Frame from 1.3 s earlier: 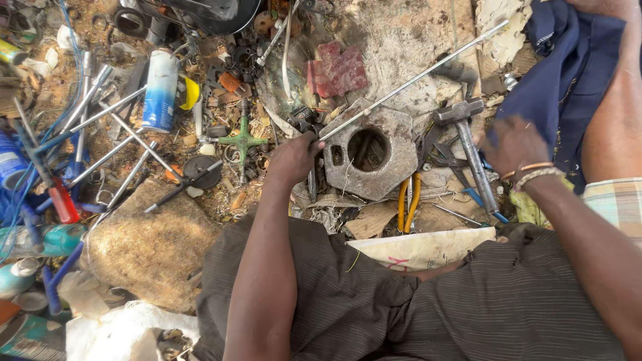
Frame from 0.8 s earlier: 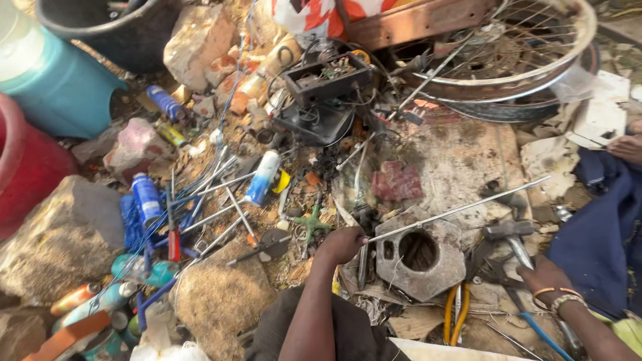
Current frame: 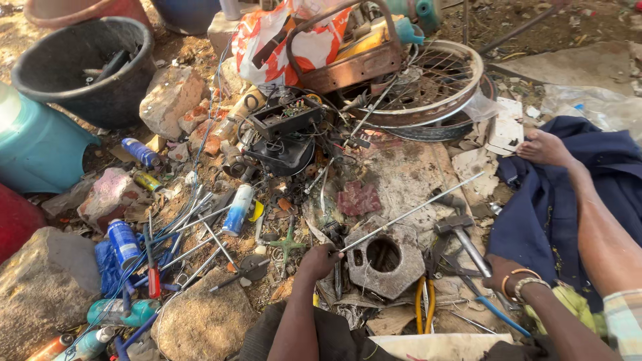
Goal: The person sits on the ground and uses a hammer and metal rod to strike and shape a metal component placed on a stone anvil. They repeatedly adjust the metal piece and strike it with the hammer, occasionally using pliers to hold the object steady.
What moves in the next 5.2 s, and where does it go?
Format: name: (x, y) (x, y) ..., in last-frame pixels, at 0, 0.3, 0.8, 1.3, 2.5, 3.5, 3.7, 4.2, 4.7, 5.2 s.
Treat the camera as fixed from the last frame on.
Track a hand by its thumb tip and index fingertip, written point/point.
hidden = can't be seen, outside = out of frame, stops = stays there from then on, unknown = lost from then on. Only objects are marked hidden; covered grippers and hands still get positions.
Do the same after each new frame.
long thin metal rod: (412, 212) (405, 216) (416, 218) (402, 224) (402, 224) (410, 221) stops
steel-handled hammer: (467, 244) (467, 245) (466, 247) (464, 248) (464, 248) (462, 247) (463, 244) (486, 220) (478, 236) (484, 258)
left hand: (343, 254)/(335, 251) (335, 263)/(330, 254) (335, 257)/(332, 251) (243, 191)/(255, 192) unknown
right hand: (483, 283)/(488, 262) (475, 281)/(484, 264) (475, 289)/(481, 270) (471, 284)/(477, 270) (471, 288)/(476, 272) (469, 281)/(474, 263) (460, 265)/(462, 264) (478, 238)/(477, 240) (468, 250)/(468, 255) (516, 147)/(524, 148)

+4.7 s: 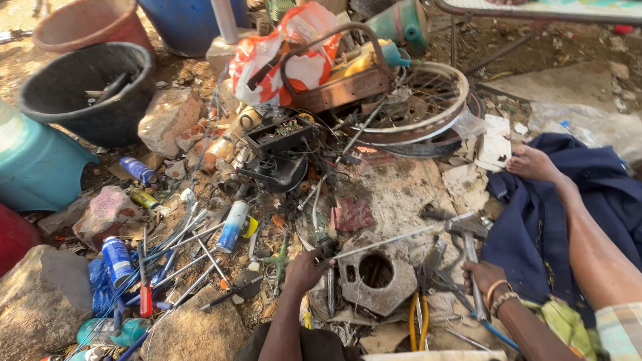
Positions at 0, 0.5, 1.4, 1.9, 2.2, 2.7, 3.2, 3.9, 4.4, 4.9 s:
long thin metal rod: (401, 237) (403, 239) (438, 212) (430, 228) (432, 231) (436, 234) stops
steel-handled hammer: (470, 251) (477, 272) (466, 282) (483, 279) (493, 257) (404, 258) (410, 249) (460, 214) (462, 211) (468, 211)
left hand: (330, 260)/(323, 258) (335, 265)/(327, 272) (348, 263)/(344, 261) (345, 268)/(333, 269) (343, 267)/(333, 276) (348, 264)/(337, 276) (348, 264)/(339, 276) (350, 263)/(343, 267) (352, 265)/(343, 273) (353, 266)/(342, 274)
right hand: (461, 265)/(462, 270) (502, 162)/(510, 163) (431, 248)/(440, 248) (472, 292)/(490, 283) (481, 268)/(488, 270) (411, 278)/(417, 251) (418, 270)/(426, 249) (448, 259)/(465, 236) (452, 251)/(463, 235) (446, 250)/(459, 231)

